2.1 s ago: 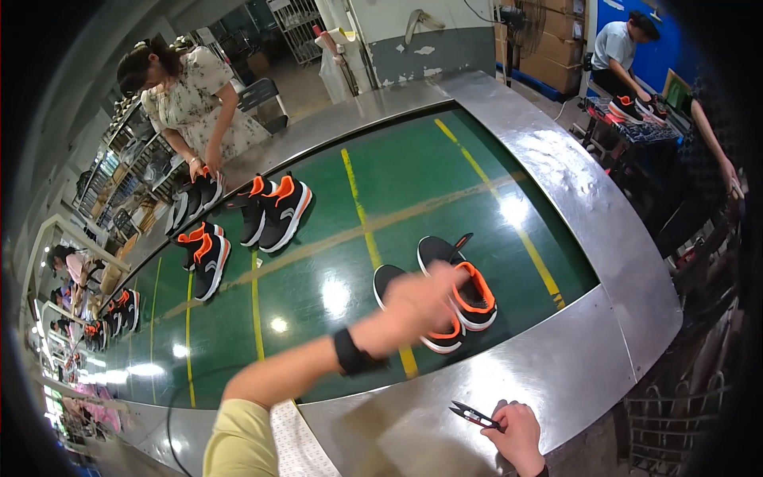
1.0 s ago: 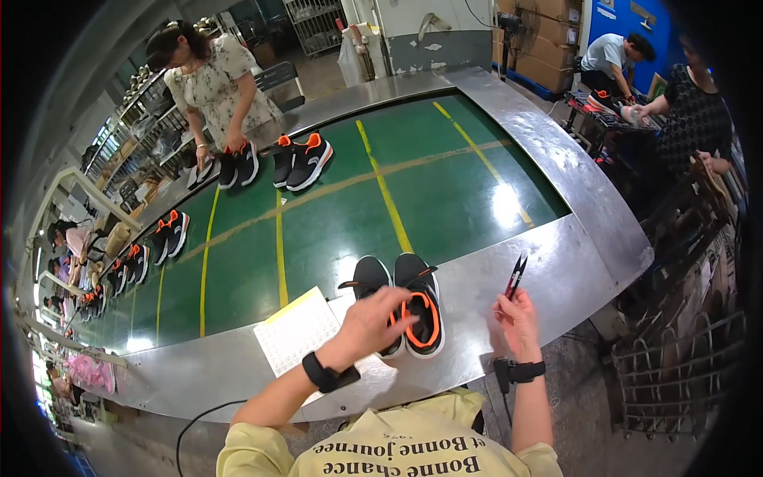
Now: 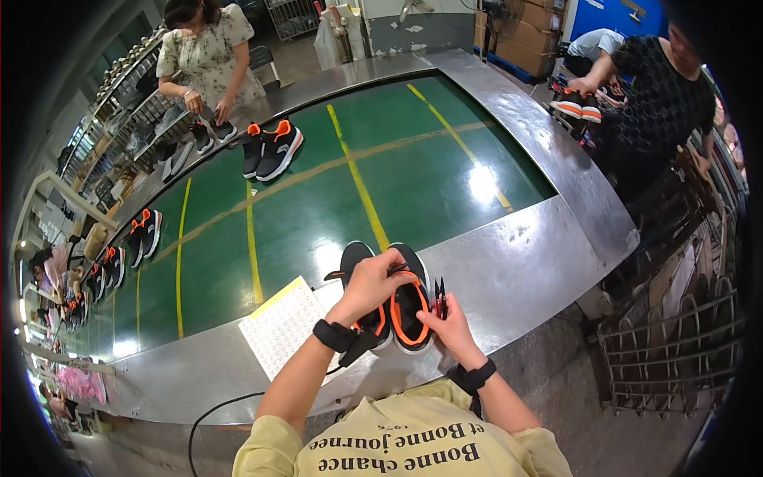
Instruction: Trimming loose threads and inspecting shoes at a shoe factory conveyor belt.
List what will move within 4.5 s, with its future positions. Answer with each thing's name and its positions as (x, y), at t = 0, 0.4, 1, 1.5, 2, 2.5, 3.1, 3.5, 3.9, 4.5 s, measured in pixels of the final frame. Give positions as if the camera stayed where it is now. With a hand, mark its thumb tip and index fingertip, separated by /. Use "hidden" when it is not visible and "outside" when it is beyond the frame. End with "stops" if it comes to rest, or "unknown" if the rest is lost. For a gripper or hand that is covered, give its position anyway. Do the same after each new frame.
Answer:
black and red thread snips: (440, 301) (454, 293) (476, 280) (405, 327) (433, 287) (438, 297) (400, 309) (391, 298) (416, 300) (405, 312)
black and orange sneaker, left foot: (362, 295) (362, 295) (362, 295) (375, 292) (377, 295) (395, 293) (395, 317) (394, 316) (397, 315) (407, 310)
black and orange sneaker, right foot: (409, 298) (408, 300) (464, 273) stops
left hand: (409, 276)/(399, 268) (409, 280)/(403, 273) (314, 274)/(316, 276) (381, 289)/(379, 272) (351, 289)/(353, 269) (369, 298)/(366, 273) (376, 321)/(373, 300) (383, 321)/(380, 304) (378, 311)/(374, 305) (380, 305)/(382, 301)
right hand: (420, 313)/(434, 308) (440, 302)/(442, 301) (475, 288)/(476, 290) (407, 331)/(403, 321) (437, 298)/(436, 290) (427, 305)/(433, 285) (395, 317)/(400, 311) (392, 310)/(395, 310) (410, 309)/(416, 302) (406, 320)/(415, 309)

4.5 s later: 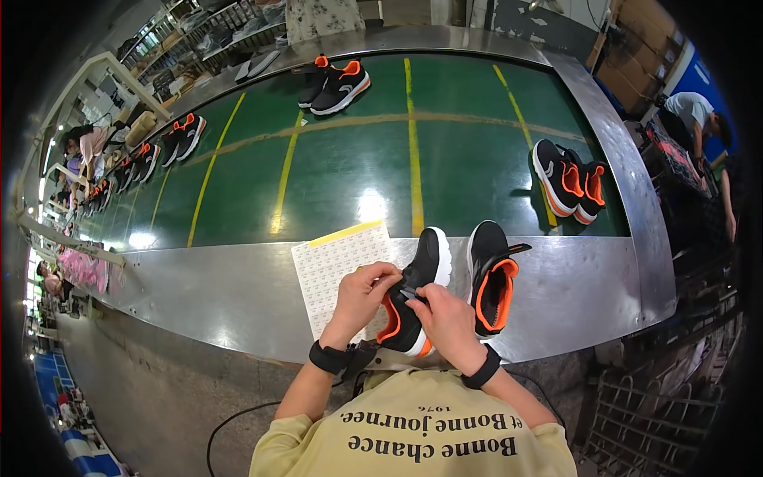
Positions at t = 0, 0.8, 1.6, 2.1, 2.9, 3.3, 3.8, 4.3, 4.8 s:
black and red thread snips: (412, 296) (551, 313) (542, 288) (478, 320) (571, 284) (577, 281) stops
white sticker sheet with yellow edge: (339, 281) (339, 281) (339, 281) (339, 281) (339, 281) (404, 280) (439, 297) (420, 280) (417, 285)
black and orange sneaker, left foot: (416, 293) (459, 294) (489, 269) (513, 267) (549, 273) stops
black and orange sneaker, right foot: (491, 277) (491, 277) (501, 276) (550, 267) stops
left hand: (391, 277)/(394, 274) (413, 265)/(387, 237) (464, 279)/(456, 252) (490, 240)/(483, 236) (370, 228)/(363, 213) (348, 250)/(341, 246) (418, 259)/(411, 259) (364, 234)/(359, 236) (460, 257)/(439, 238)
right hand: (411, 304)/(424, 296) (545, 306)/(544, 318) (528, 291)/(535, 281) (479, 328)/(484, 317) (566, 294)/(574, 279) (579, 263)/(584, 244) (448, 254)/(443, 243) (525, 231)/(527, 226) (518, 283)/(519, 283)

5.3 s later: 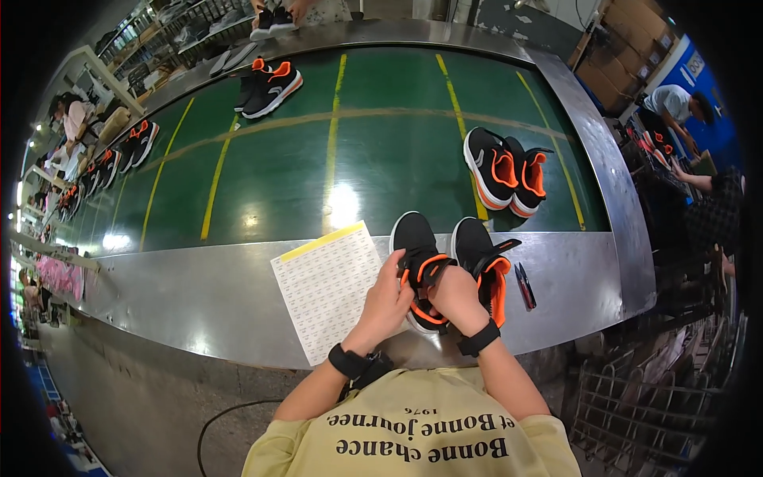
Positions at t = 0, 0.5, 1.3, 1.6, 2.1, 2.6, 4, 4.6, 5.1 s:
black and red thread snips: (525, 286) (525, 286) (525, 286) (524, 268) (528, 288) (515, 302) (548, 297) (514, 286) (546, 269)
black and orange sneaker, left foot: (418, 270) (431, 259) (458, 278) (485, 285) (501, 250) (413, 84) (389, 81) stops
black and orange sneaker, right foot: (480, 268) (480, 268) (480, 268) (480, 268) (486, 229) (357, 102) (356, 71) stops
black and orange sneaker, left foot: (490, 168) (490, 168) (490, 168) (490, 168) (490, 168) (490, 168) (478, 261) (480, 268) (482, 266)
left hand: (406, 286)/(399, 252) (412, 291)/(406, 258) (430, 285)/(421, 258) (447, 288)/(440, 257) (478, 231)/(479, 237) (375, 58)/(372, 49) (469, 278)/(459, 248) (471, 288)/(448, 259) (454, 286)/(456, 266)
right hand: (423, 290)/(427, 291) (426, 290)/(430, 285) (445, 286)/(441, 280) (532, 282)/(533, 275) (546, 299)/(551, 290) (526, 315)/(531, 309) (559, 302)/(556, 286) (512, 297)/(509, 288) (547, 271)/(534, 266)

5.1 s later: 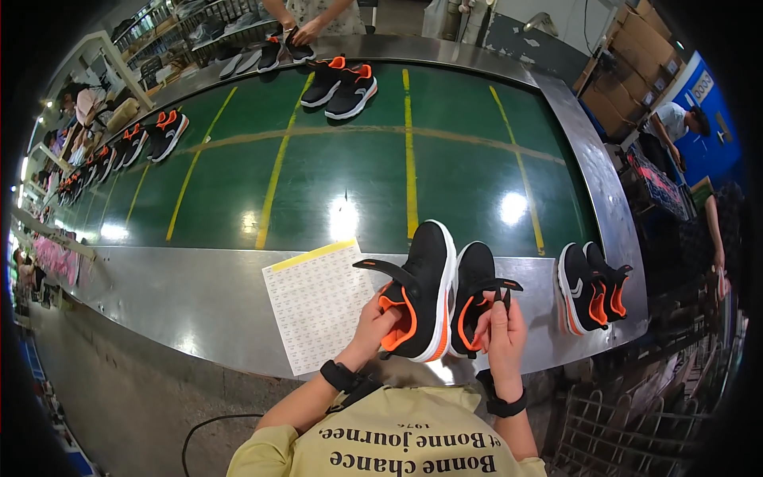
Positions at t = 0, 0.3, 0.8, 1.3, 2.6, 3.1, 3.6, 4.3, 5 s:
black and red thread snips: (502, 301) (485, 306) hidden hidden (530, 305) stops
white sticker sheet with yellow edge: (320, 306) (320, 306) (320, 306) (320, 306) (370, 303) (401, 314) (403, 312) (369, 292) (369, 292)
black and orange sneaker, left foot: (420, 292) (427, 296) (448, 298) (458, 296) (478, 282) (478, 282) (478, 282) (478, 282) (492, 277)
left hand: (398, 309)/(405, 289) (400, 312)/(408, 294) (408, 315)/(416, 293) (417, 310)/(416, 281) (322, 274)/(318, 270) (382, 280)/(391, 270) (382, 276)/(388, 271) (434, 283)/(430, 260) (479, 287)/(471, 257)
right hand: (496, 304)/(483, 297) (494, 308)/(478, 296) (490, 323)/(487, 307) (494, 318)/(496, 309) (436, 315)/(428, 311) (406, 277)/(402, 261) (403, 279)/(405, 267) (487, 306)/(488, 307) (475, 301)/(476, 302)

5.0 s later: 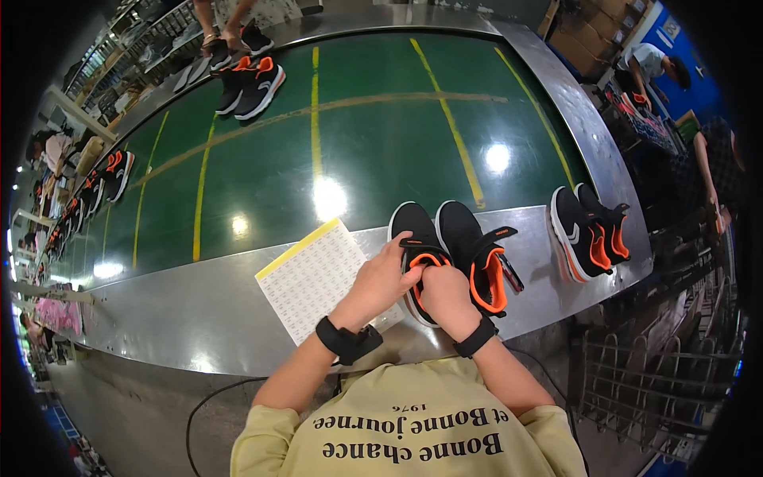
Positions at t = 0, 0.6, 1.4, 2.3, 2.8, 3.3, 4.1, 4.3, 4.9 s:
black and orange sneaker, left foot: (417, 256) (415, 254) (422, 264) (397, 171) (328, 91) stops
black and orange sneaker, right foot: (472, 256) (472, 256) (472, 256) (379, 130) (299, 80) stops
black and orange sneaker, left foot: (578, 234) (578, 234) (578, 234) (578, 234) (578, 234) (575, 240) (466, 274) (454, 277) (456, 281)
black and orange sneaker, right foot: (606, 224) (606, 224) (606, 224) (606, 224) (606, 224) (606, 224) (532, 264) (538, 262) (538, 262)
left hand: (420, 268)/(406, 232) (403, 287)/(400, 247) (410, 280)/(399, 245) (386, 137)/(381, 135) (379, 128)/(379, 118) (354, 243)/(355, 231) (467, 291)/(458, 258) (454, 288)/(453, 262) (415, 251)/(422, 252)
right hand: (425, 284)/(427, 284) (423, 287)/(426, 282) (448, 283)/(443, 278) (507, 292)/(518, 278) (518, 285)/(523, 284) (586, 267)/(588, 266) (491, 290)/(499, 280) (476, 298)/(489, 289) (479, 300)/(495, 295)

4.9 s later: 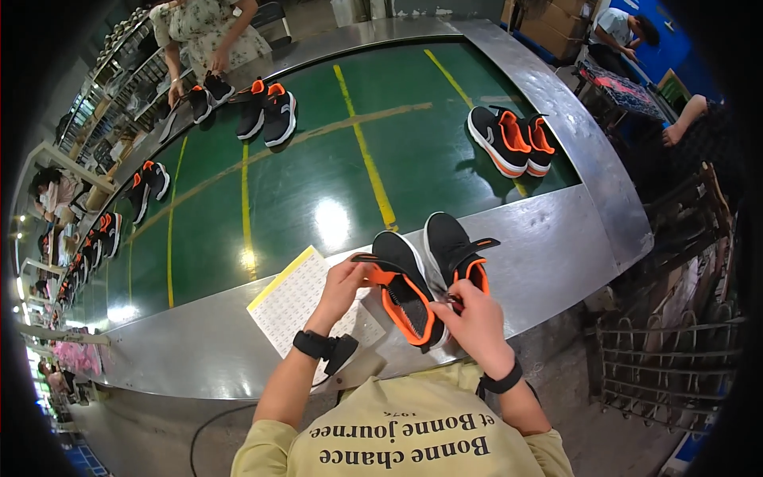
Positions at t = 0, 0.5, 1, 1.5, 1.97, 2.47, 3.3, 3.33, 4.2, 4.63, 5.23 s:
black and red thread snips: hidden (444, 296) (423, 294) (536, 248) (557, 242) stops
white sticker sheet with yellow edge: (304, 310) (304, 310) (304, 310) (304, 310) (341, 311) (354, 300) (360, 306) (361, 307) (354, 304) (327, 318) (384, 321)
black and orange sneaker, left foot: (405, 290) (396, 289) (408, 301) (426, 290) (426, 290) (426, 290) (426, 290) (426, 290) (426, 290) (463, 250) (473, 239)
left hand: (366, 262)/(377, 261) (334, 266)/(345, 259) (349, 265)/(363, 259) (345, 271)/(331, 254) (327, 285)/(305, 266) (350, 268)/(328, 252) (346, 256)/(346, 249) (348, 255)/(349, 248) (354, 253)/(354, 245) (336, 247)/(337, 244) (414, 259)/(415, 258)
right hand: (437, 307)/(456, 298) (434, 306)/(442, 286) (421, 306)/(435, 285) (531, 253)/(534, 249) (532, 241)/(534, 223) (353, 250)/(356, 232) (374, 240)/(368, 227) (374, 240)/(367, 228) (384, 249)/(378, 233) (473, 308)/(473, 296) (449, 263)/(446, 258)

